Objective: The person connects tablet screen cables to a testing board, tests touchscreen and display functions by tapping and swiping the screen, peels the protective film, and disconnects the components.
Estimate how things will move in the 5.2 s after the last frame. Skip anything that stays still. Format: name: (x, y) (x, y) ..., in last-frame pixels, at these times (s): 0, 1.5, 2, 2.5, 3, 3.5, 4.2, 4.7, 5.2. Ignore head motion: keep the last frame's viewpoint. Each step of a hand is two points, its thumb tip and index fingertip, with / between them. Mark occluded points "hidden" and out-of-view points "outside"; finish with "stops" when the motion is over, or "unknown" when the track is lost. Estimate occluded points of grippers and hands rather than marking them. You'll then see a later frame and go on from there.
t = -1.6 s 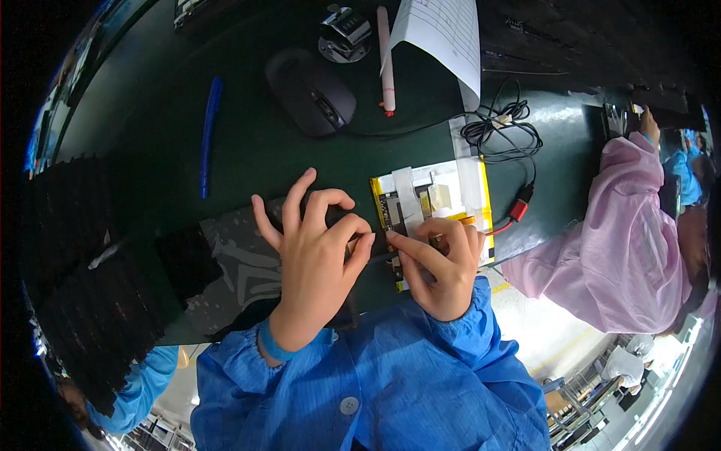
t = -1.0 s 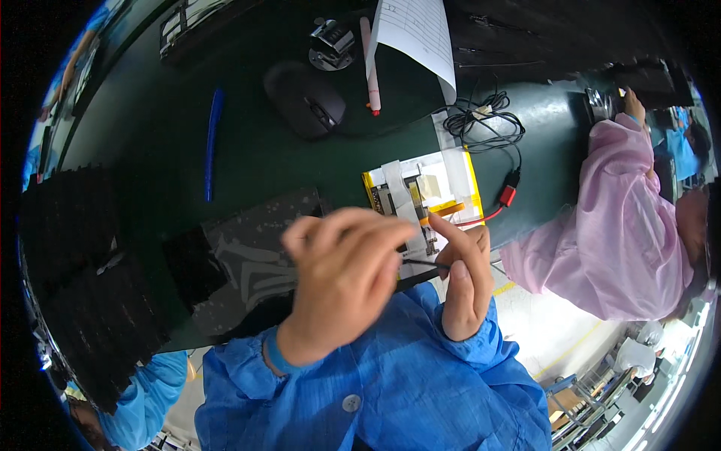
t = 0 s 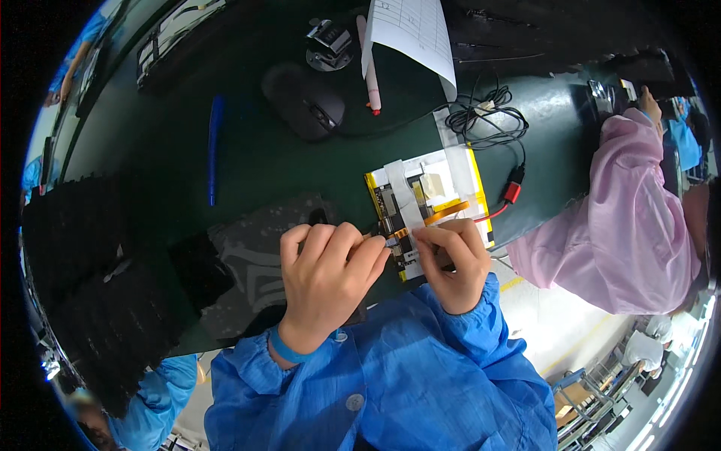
black tablet: (257, 271) (257, 271) (257, 271) (266, 272) (274, 268) (272, 274) (280, 265) (275, 265) (268, 267)
narrow black flex cable: (389, 242) (390, 243) (388, 240) (343, 272) stops
left hand: (378, 250)/(379, 243) (379, 247)/(376, 241) (382, 250)/(378, 240) (179, 277)/(169, 254) (184, 266)/(178, 243) (191, 281)/(181, 253) (212, 310)/(203, 284) (207, 312)/(185, 275) (200, 308)/(192, 278)
right hand: (422, 245)/(424, 231) (413, 254)/(405, 235) (441, 239)/(425, 218) (449, 199)/(430, 173) (467, 191)/(445, 169) (400, 311)/(409, 296) (372, 315)/(371, 273) (365, 321)/(368, 270) (323, 324)/(317, 280)

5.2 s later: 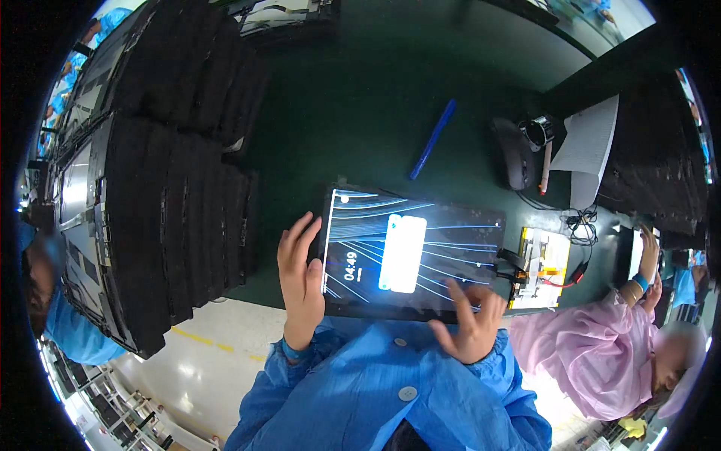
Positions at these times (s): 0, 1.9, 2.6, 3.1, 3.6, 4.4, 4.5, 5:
black tablet: (410, 255) (415, 258) (414, 254) (414, 254) (397, 255) (408, 262) (407, 263) (396, 261)
clear protective film: (410, 253) (410, 253) (410, 253) (406, 275) (389, 287) (358, 298) (360, 301) hidden
left hand: (317, 259)/(320, 223) (330, 217)/(312, 164) (372, 276)/(373, 269) (365, 289)/(387, 288) (324, 218)/(309, 185) (275, 232)/(298, 185) (274, 230)/(299, 184) (291, 206)/(324, 193)
right hand: (429, 323)/(453, 283) (664, 231)/(611, 156) (498, 273)/(510, 238) (424, 334)/(427, 322) (427, 346)/(439, 339) (394, 374)/(388, 362) (406, 370)/(403, 361) (384, 231)/(371, 174)

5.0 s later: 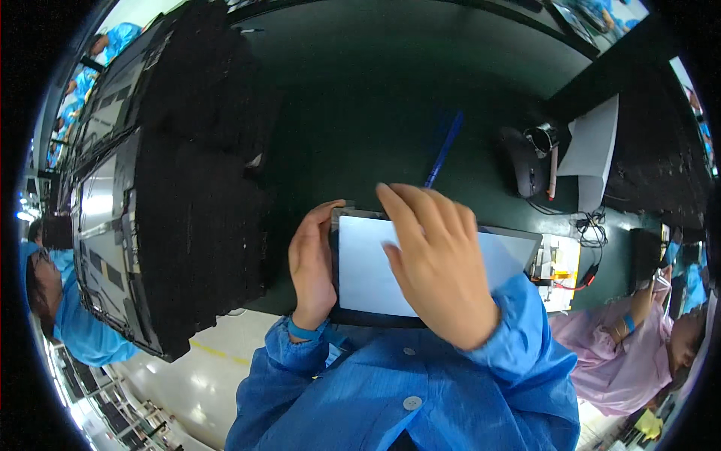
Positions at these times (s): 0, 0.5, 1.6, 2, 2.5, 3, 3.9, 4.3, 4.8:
black tablet: (411, 271) (411, 267) (423, 265) (419, 265) (419, 265) (419, 265) (437, 269) stops
clear protective film: hidden hidden (429, 315) (457, 281) (435, 278) (356, 239) (412, 265) (421, 266) (421, 260)
left hand: (308, 220)/(340, 206) (318, 216)/(350, 203) (335, 234)/(335, 196) (408, 307)/(426, 291) (401, 323)/(381, 249) (340, 274)/(347, 239) (401, 230)/(398, 206) (449, 266)/(452, 216) (479, 247)/(482, 211)
right hand: (400, 243)/(387, 188) (386, 265)/(384, 256) (525, 330)/(520, 320) (478, 303)/(472, 250) (455, 293)/(444, 234) (508, 341)/(509, 320) (480, 329)/(498, 309) (514, 329)/(526, 311) (476, 333)/(494, 303)

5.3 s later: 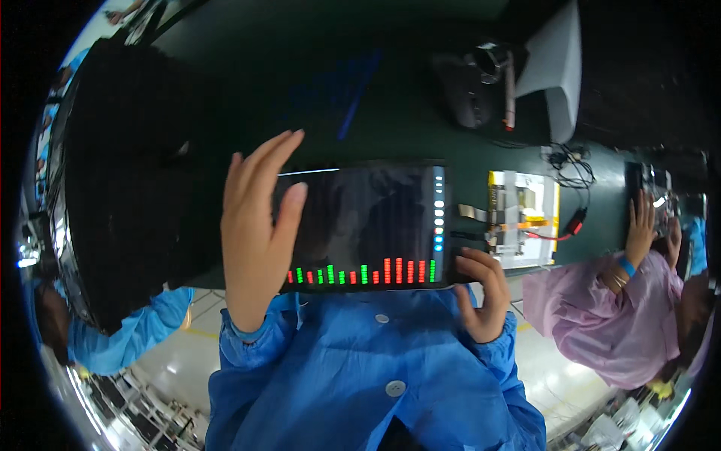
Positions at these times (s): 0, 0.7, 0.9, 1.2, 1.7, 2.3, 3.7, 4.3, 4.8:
black tablet: (358, 228) (356, 224) (356, 224) (356, 224) (349, 225) (378, 220) (345, 230) stops
red USB adapter cable: (572, 231) (572, 231) (572, 231) (570, 227) (495, 255) (494, 271) (478, 257) (470, 254) (470, 250)
left hand: (298, 181)/(298, 139) (342, 275)/(329, 214) (332, 272)/(318, 211) (286, 245)/(263, 200) (247, 212)/(241, 183) (337, 208)/(324, 149) (245, 212)/(235, 173) (246, 214)/(234, 172) (265, 212)/(244, 169)
right hand: (458, 288)/(462, 260) (557, 282)/(542, 279) (564, 269)/(559, 257) (542, 250)/(542, 233) (468, 262)/(473, 252) (462, 279)/(462, 256) (470, 262)/(476, 257) (470, 264)/(470, 251) (470, 262)/(466, 246)

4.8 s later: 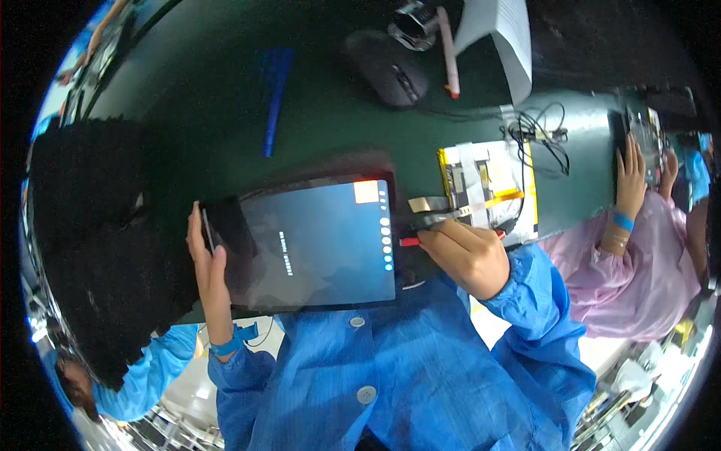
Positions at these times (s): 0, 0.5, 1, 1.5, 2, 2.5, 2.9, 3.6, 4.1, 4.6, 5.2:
red USB adapter cable: (439, 239) (456, 235) (456, 235) (456, 235) (456, 235) (450, 236) (449, 240) (452, 244) (456, 289) (449, 294) (445, 240)
left hand: (223, 248)/(198, 209) (189, 270)/(179, 241) (197, 290)/(187, 262) (202, 283)/(193, 256) (241, 254)/(202, 208) (392, 227)/(385, 172) (393, 228)/(383, 176) (387, 227)/(382, 177) (423, 307)/(420, 303) (419, 306)/(411, 303) (208, 250)/(200, 214)
right hand: (438, 256)/(430, 239) (399, 91)/(376, 41) (392, 107)/(359, 60) (391, 106)/(368, 53) (462, 262)/(451, 241) (429, 250)/(431, 241) (437, 252)/(439, 246) (442, 256)/(444, 250) (456, 298)/(451, 281) (445, 308)/(441, 290) (426, 255)/(432, 246)

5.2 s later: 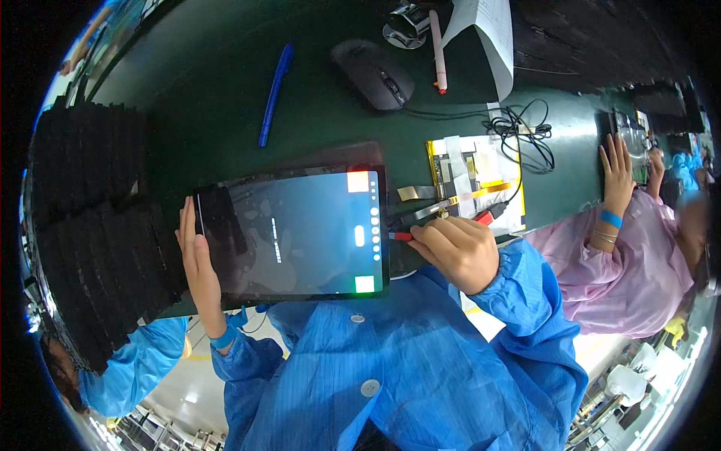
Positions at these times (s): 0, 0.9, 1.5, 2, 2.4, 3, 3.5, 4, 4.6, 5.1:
black tablet: (293, 235) (293, 236) (294, 234) (295, 240) (290, 241) (270, 249) (270, 249) (292, 241) stops
red USB adapter cable: (437, 231) (435, 231) (433, 234) (430, 232) (429, 233) (419, 244) (419, 244) (448, 229) (441, 241) (539, 203)
left hand: (199, 236)/(193, 201) (202, 238)/(195, 201) (199, 237)/(194, 202) (199, 237)/(193, 201) (206, 238)/(197, 206) (199, 267)/(183, 241) (360, 286)/(334, 219) (391, 220)/(391, 158) (379, 213)/(378, 155) (260, 300)/(268, 279)
right hand: (417, 246)/(423, 236) (416, 243)/(427, 234) (414, 245)/(418, 234) (425, 249)/(420, 233) (429, 240)/(424, 224) (398, 99)/(373, 56) (430, 182)/(425, 147) (428, 241)/(427, 231) (442, 259)/(441, 247) (517, 268)/(510, 270)

